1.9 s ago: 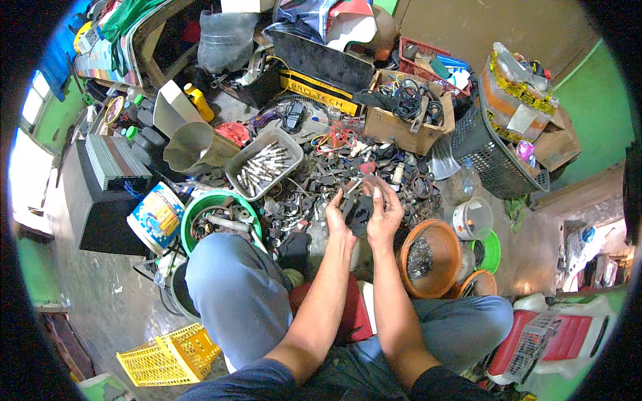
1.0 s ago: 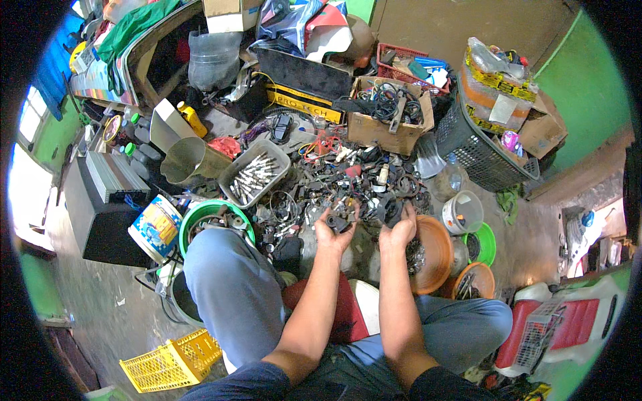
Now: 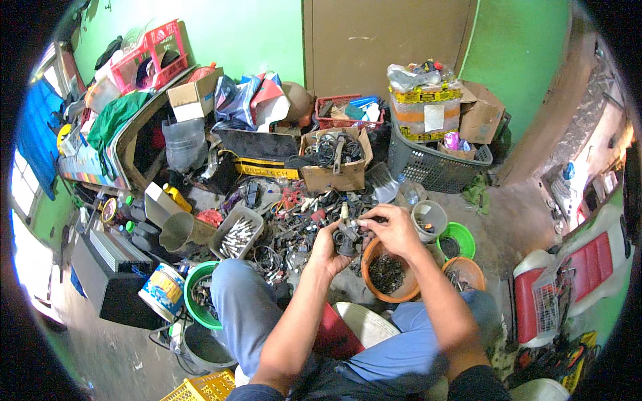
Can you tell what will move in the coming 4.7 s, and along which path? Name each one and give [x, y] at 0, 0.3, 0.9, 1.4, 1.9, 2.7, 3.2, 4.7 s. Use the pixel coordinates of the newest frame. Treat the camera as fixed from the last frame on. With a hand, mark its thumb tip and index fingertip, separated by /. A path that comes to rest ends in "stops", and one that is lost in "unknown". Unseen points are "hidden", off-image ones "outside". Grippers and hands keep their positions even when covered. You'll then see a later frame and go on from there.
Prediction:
handful of small metal parts: [347, 239] [362, 223] [370, 220] [369, 223] [374, 222] [388, 221] [399, 231] [409, 240]
silver metal sleeve: [361, 223] [398, 207] [423, 210] [452, 209] [456, 215] [470, 215] hidden hidden
left hand: [341, 219]/[358, 217] [357, 197]/[378, 200] [366, 206]/[382, 206] [367, 206]/[381, 205] [370, 207]/[383, 205] [384, 206]/[397, 205] [397, 218]/[408, 219] [407, 223]/[424, 222]
right hand: [364, 223]/[364, 218] [398, 206]/[399, 202] [432, 207]/[427, 202] [453, 208]/[450, 206] [462, 204]/[453, 214] [482, 209]/[472, 213] [471, 238]/[473, 237] [413, 245]/[418, 232]

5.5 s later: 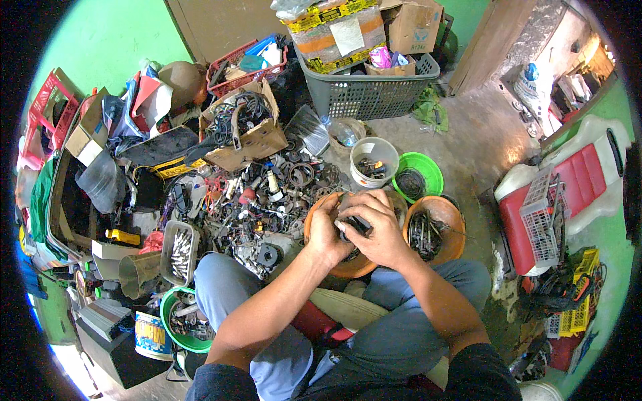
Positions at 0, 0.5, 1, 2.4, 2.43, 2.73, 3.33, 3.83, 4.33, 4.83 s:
handful of small metal parts: [347, 220] [346, 224] [343, 213] [357, 217] [356, 216] [359, 217] [340, 235] [280, 251] [289, 235] [309, 209]
dark metal bolt: [352, 225] [355, 218] [392, 198] hidden hidden hidden hidden hidden hidden hidden
long steel bolt: hidden hidden hidden hidden hidden [357, 217] [345, 235] [273, 260] [284, 244] [382, 157]
left hand: [337, 199]/[357, 193] [339, 200]/[356, 194] [328, 194]/[352, 185] [349, 191]/[369, 192] [349, 191]/[370, 192] [350, 193]/[373, 190] [328, 208]/[348, 203] [264, 231]/[281, 217] [275, 217]/[293, 203] [293, 191]/[318, 174]
right hand: [345, 226]/[346, 215] [354, 217]/[359, 205] [384, 195]/[390, 182] [417, 202]/[424, 196] [416, 198]/[422, 193] [415, 191]/[418, 187] [370, 243]/[359, 229] [293, 265]/[279, 251] [291, 245]/[292, 235] [383, 159]/[380, 151]

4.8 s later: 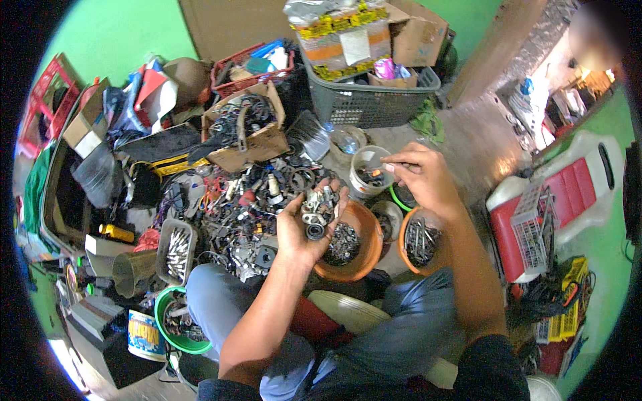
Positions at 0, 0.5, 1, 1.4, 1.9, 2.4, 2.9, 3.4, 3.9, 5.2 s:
handful of small metal parts: [317, 213] [335, 209] [336, 211] [336, 213] [339, 215] [342, 214] [340, 215] [329, 219] [321, 220] [334, 226]
small metal fastener: hidden hidden hidden hidden hidden hidden [352, 223] [370, 198] [366, 197] hidden
left hand: [302, 194]/[327, 180] [323, 193]/[344, 182] [324, 193]/[346, 183] [325, 194]/[346, 184] [329, 193]/[353, 185] [331, 194]/[356, 184] [331, 197]/[358, 186] [317, 199]/[343, 188] [309, 198]/[333, 185] [324, 206]/[349, 195]
right hand: [390, 169]/[387, 161] [398, 175]/[398, 166] [403, 195]/[398, 188] [419, 184]/[412, 179] [417, 178]/[416, 173] [369, 221]/[363, 206] [359, 228]/[357, 217] [371, 203]/[376, 193] [370, 203]/[370, 194] [351, 235]/[352, 227]

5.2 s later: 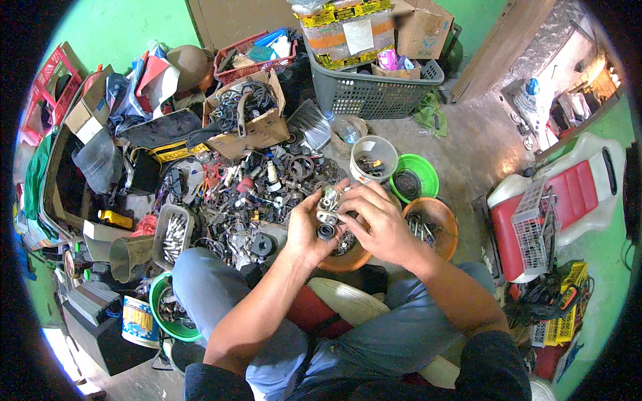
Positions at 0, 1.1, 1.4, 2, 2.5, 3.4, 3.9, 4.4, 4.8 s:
short silver bushing: hidden hidden [345, 205] [402, 160] [424, 150] [413, 162] [389, 190] hidden hidden
right hand: [345, 222]/[347, 213] [343, 229]/[342, 218] [354, 209]/[356, 202] [399, 171]/[414, 151] [439, 151]/[420, 146] [425, 172]/[415, 152] [387, 196]/[388, 190] [389, 219]/[391, 215] [392, 150]/[393, 148]

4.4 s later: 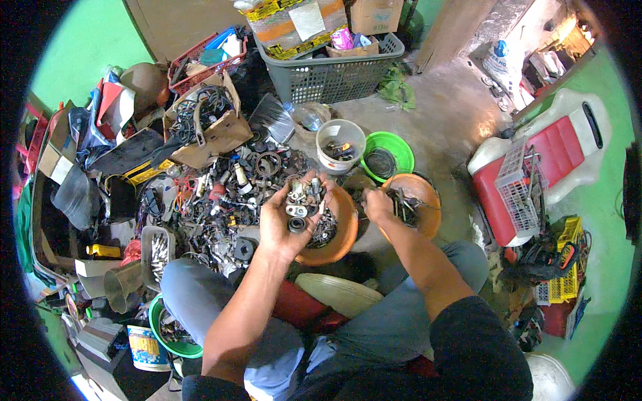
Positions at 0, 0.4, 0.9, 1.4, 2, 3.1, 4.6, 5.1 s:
handful of small metal parts: [302, 205] [294, 204] [293, 210] [303, 213] [301, 209] [297, 208] [294, 210] [293, 216]
small metal ring fitting: hidden hidden hidden [299, 206] [328, 162] [367, 148] hidden hidden
left hand: [289, 185]/[313, 172] [280, 184]/[306, 168] [280, 187]/[300, 173] [291, 192]/[307, 183] [283, 189]/[312, 175] [281, 187]/[310, 174] [279, 189]/[306, 175] [277, 194]/[307, 179]
right hand: [366, 202]/[367, 197] [351, 133]/[353, 131] [315, 207]/[304, 193] [309, 211]/[306, 200] [329, 172]/[335, 154] [359, 157]/[376, 147] [364, 181]/[365, 179] [348, 161]/[352, 158]

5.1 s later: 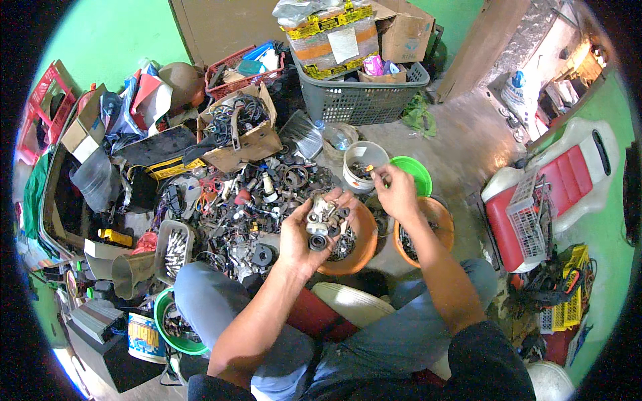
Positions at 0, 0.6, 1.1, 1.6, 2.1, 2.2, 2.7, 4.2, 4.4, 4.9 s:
small dark metal piece: hidden hidden [350, 204] [386, 173] [385, 178] [383, 181] hidden hidden hidden hidden
small brass-colored fitting: hidden hidden hidden hidden hidden hidden hidden [364, 185] [367, 183] [376, 168]
left hand: [311, 200]/[338, 190] [312, 201]/[336, 190] [309, 199]/[336, 188] [307, 197]/[334, 184] [311, 197]/[337, 185] [311, 197]/[337, 186] [311, 198]/[338, 187] [322, 200]/[350, 194] stops
right hand: [374, 179]/[377, 176] [352, 215]/[346, 202] [353, 210]/[354, 198] [388, 178]/[390, 164] [388, 185]/[391, 171] [386, 187]/[388, 175] [390, 198]/[393, 190] [370, 183]/[365, 180] [375, 178]/[366, 174] [390, 168]/[376, 159]

